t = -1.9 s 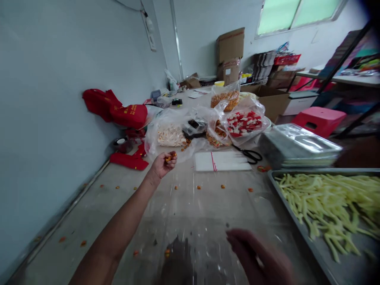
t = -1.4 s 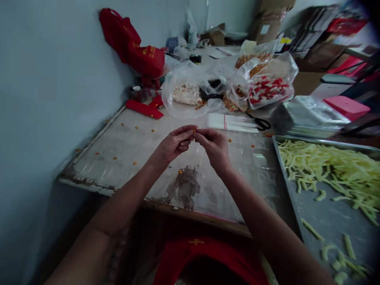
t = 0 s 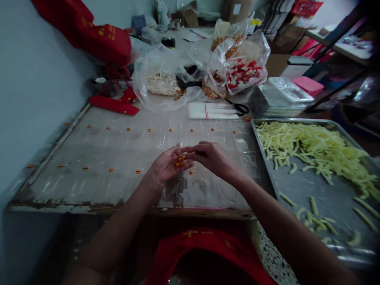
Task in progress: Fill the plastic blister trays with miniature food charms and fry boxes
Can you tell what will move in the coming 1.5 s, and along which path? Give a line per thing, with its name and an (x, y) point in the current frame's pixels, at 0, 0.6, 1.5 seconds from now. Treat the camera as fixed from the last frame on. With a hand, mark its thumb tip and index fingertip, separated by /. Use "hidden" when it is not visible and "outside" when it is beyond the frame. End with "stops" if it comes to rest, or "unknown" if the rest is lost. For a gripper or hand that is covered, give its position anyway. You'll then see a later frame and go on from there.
handful of miniature burger charms: (180, 161) (204, 160) hidden
left hand: (180, 146)/(190, 149) (207, 152)/(213, 152) (221, 178)/(220, 178)
right hand: (189, 155)/(185, 154) (221, 174)/(220, 174) (225, 176)/(221, 176)

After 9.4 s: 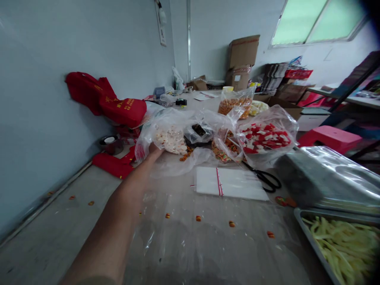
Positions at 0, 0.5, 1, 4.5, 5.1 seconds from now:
left hand: (170, 149)/(168, 151) (187, 149)/(183, 151) (125, 182)/(125, 173) (252, 136)/(255, 137) (234, 130)/(237, 130)

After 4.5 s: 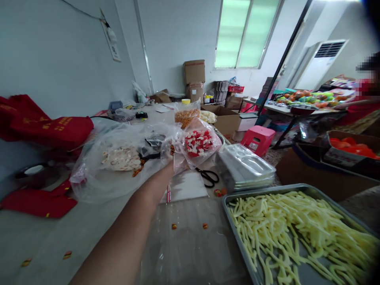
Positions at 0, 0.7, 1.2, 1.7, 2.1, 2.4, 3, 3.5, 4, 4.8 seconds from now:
handful of orange pizza charms: hidden hidden hidden hidden (157, 195) (155, 234) outside outside outside (120, 239)
left hand: (189, 144)/(193, 145) (177, 141)/(180, 140) unknown

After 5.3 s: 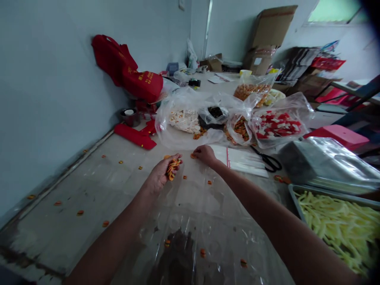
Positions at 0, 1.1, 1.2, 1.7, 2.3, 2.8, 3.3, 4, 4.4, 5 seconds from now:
handful of orange pizza charms: (173, 168) (211, 183) (218, 185) (239, 186) (230, 191) (204, 182) (175, 156) (186, 166) (227, 183) (220, 182)
round pizza charm: hidden hidden hidden hidden (241, 181) (217, 169) (185, 154) (190, 155) stops
round pizza charm: hidden hidden hidden hidden hidden hidden hidden hidden (249, 173) (243, 184)
left hand: (178, 157)/(180, 157) (228, 178)/(224, 177) (234, 180)/(230, 178) (247, 176)/(249, 179) (238, 179)/(242, 183) (218, 172)/(217, 172) (184, 152)/(180, 151) (197, 151)/(198, 158) (234, 168)/(239, 174) (227, 172)/(229, 172)
right hand: (194, 153)/(194, 154) (216, 168)/(213, 167) (222, 169)/(218, 168) (283, 201)/(279, 204) (249, 184)/(242, 180) (221, 170)/(218, 168) (187, 152)/(185, 151) (197, 165)/(193, 161) (254, 172)/(252, 175) (245, 184)/(249, 184)

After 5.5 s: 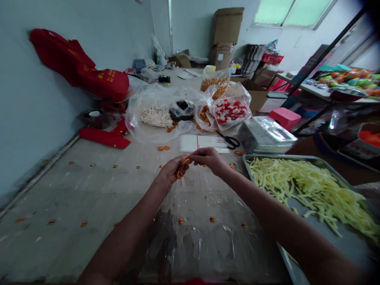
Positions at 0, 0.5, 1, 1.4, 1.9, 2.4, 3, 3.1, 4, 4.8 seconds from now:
handful of orange pizza charms: (182, 169) (172, 168) (156, 166) (164, 168) (146, 171) (141, 175) (103, 174) (104, 173) (86, 179) (91, 185)
round pizza charm: hidden (180, 156) (190, 163) (188, 167) (188, 167) (188, 167) (188, 167) (188, 167) (188, 167) hidden
round pizza charm: hidden hidden hidden (175, 158) (169, 165) hidden hidden hidden hidden hidden
round pizza charm: hidden hidden hidden hidden hidden hidden hidden hidden (124, 167) (112, 168)
left hand: (189, 157)/(189, 158) (178, 153)/(177, 155) (163, 156)/(162, 155) (172, 157)/(170, 157) (153, 157)/(151, 158) (147, 160)/(144, 161) (101, 163)/(102, 162) (104, 163)/(101, 162) (73, 171)/(83, 165) (88, 176)/(91, 171)
right hand: (189, 158)/(189, 159) (180, 155)/(183, 155) (191, 163)/(190, 165) (176, 154)/(177, 153) (168, 163)/(169, 160) (141, 164)/(138, 166) (148, 167)/(144, 170) (134, 170)/(132, 167) (125, 165)/(126, 164) (99, 157)/(103, 156)

